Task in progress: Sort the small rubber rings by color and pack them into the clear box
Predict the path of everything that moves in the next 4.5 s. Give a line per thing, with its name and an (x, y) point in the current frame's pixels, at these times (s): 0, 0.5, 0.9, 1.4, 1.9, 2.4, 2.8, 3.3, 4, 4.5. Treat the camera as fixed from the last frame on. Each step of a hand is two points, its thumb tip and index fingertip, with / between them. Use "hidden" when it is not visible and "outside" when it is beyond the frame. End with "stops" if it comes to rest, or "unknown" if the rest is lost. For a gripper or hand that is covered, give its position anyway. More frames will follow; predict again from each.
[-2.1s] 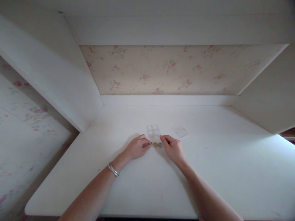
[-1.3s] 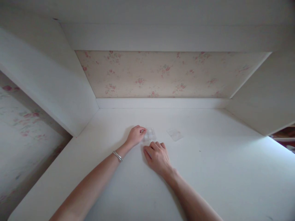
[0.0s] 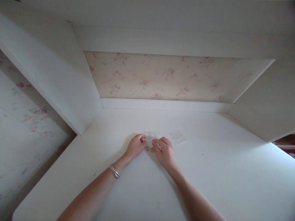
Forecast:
left hand: (146, 141)/(147, 138) (145, 143)/(147, 143) (147, 151)/(149, 150) (146, 142)/(147, 143) (147, 134)/(149, 133) (145, 134)/(147, 133) (144, 141)/(146, 140) (147, 152)/(148, 150) (146, 141)/(146, 144) (149, 131)/(149, 132)
right hand: (154, 143)/(153, 142) (151, 134)/(149, 134) (160, 136)/(158, 137) (160, 139)/(157, 138) (158, 140)/(156, 139) (149, 149)/(149, 152) (153, 142)/(151, 143) (151, 134)/(149, 134) (166, 139)/(163, 141) (163, 145)/(161, 148)

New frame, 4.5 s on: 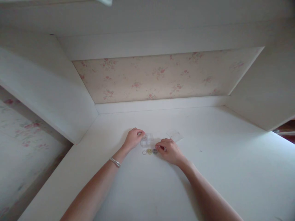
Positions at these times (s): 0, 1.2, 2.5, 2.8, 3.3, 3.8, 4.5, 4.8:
left hand: (144, 133)/(144, 133) (138, 142)/(140, 143) (139, 146)/(142, 147) (140, 145)/(142, 147) (140, 145)/(141, 145) (145, 152)/(147, 150) (147, 151)/(148, 152) (144, 147)/(145, 147)
right hand: (157, 146)/(156, 149) (142, 151)/(142, 153) (150, 153)/(148, 152) (150, 152)/(147, 153) (153, 143)/(150, 142) (152, 136)/(150, 135) (152, 135)/(150, 135) (156, 136)/(154, 136)

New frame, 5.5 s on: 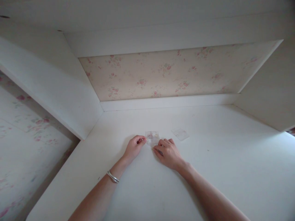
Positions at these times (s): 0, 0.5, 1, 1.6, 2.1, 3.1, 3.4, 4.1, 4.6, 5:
yellow rubber ring: (155, 150) (155, 150) (155, 150) (155, 150) (156, 150) hidden hidden hidden hidden (155, 136)
left hand: (146, 139)/(146, 139) (155, 132)/(156, 133) (153, 139)/(155, 140) (154, 148)/(155, 148) (155, 152)/(156, 151) (153, 144)/(153, 146) (152, 138)/(152, 139) (151, 134)/(152, 135) (156, 147)/(157, 149) (159, 151)/(161, 150)
right hand: (156, 149)/(155, 151) (157, 149)/(157, 152) (157, 150)/(157, 153) (162, 139)/(159, 139) (159, 134)/(157, 134) (158, 145)/(157, 147) (157, 151)/(156, 154) (159, 148)/(157, 150) (158, 133)/(156, 133) (166, 135)/(164, 136)

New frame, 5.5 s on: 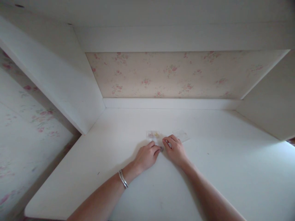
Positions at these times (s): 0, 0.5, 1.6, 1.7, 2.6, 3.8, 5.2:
left hand: (159, 151)/(162, 150) (159, 150)/(160, 151) (149, 140)/(151, 140) (148, 139)/(150, 138) (151, 143)/(152, 140) (155, 143)/(156, 143) (159, 153)/(159, 154)
right hand: (165, 141)/(163, 142) (163, 142)/(161, 142) (165, 152)/(159, 152) (164, 152)/(159, 153) (159, 143)/(156, 142) (167, 143)/(164, 143) (158, 143)/(156, 143)

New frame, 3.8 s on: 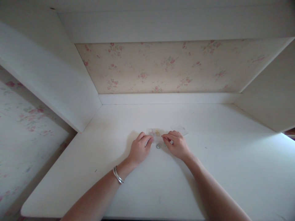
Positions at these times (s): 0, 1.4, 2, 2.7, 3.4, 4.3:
dark blue rubber ring: (159, 146) hidden hidden (159, 148) hidden (152, 139)
left hand: (152, 140)/(154, 139) (156, 149)/(157, 150) (157, 150)/(157, 152) (158, 151)/(157, 152) (151, 140)/(153, 140) (149, 138)/(150, 132)
right hand: (165, 138)/(161, 138) (156, 139)/(153, 139) (164, 136)/(162, 138) (162, 149)/(161, 150) (161, 145)/(160, 148) (168, 135)/(166, 137)

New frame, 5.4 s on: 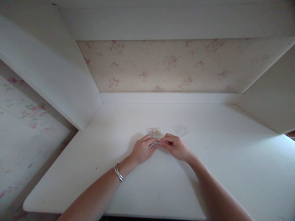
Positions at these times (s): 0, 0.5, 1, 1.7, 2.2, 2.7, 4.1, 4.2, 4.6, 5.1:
clear plastic lid: (181, 130) (181, 130) (181, 130) (181, 130) (181, 130) hidden (161, 137) stops
green rubber ring: (165, 144) (165, 144) (165, 144) (162, 141) (161, 140) (160, 140) hidden hidden hidden hidden
left hand: (159, 145)/(159, 142) (158, 144)/(159, 144) (156, 137)/(157, 136) (148, 134)/(149, 131) (152, 138)/(151, 131) (153, 138)/(151, 132) (159, 145)/(153, 127) (158, 143)/(153, 126) (156, 142)/(154, 128) (156, 143)/(154, 129)
right hand: (161, 143)/(160, 145) (163, 138)/(160, 139) (168, 141)/(167, 143) (169, 144)/(169, 147) (167, 136)/(165, 139) (174, 131)/(174, 127) (169, 131)/(161, 127) (169, 131)/(163, 126) (167, 132)/(166, 125) (164, 134)/(164, 129)

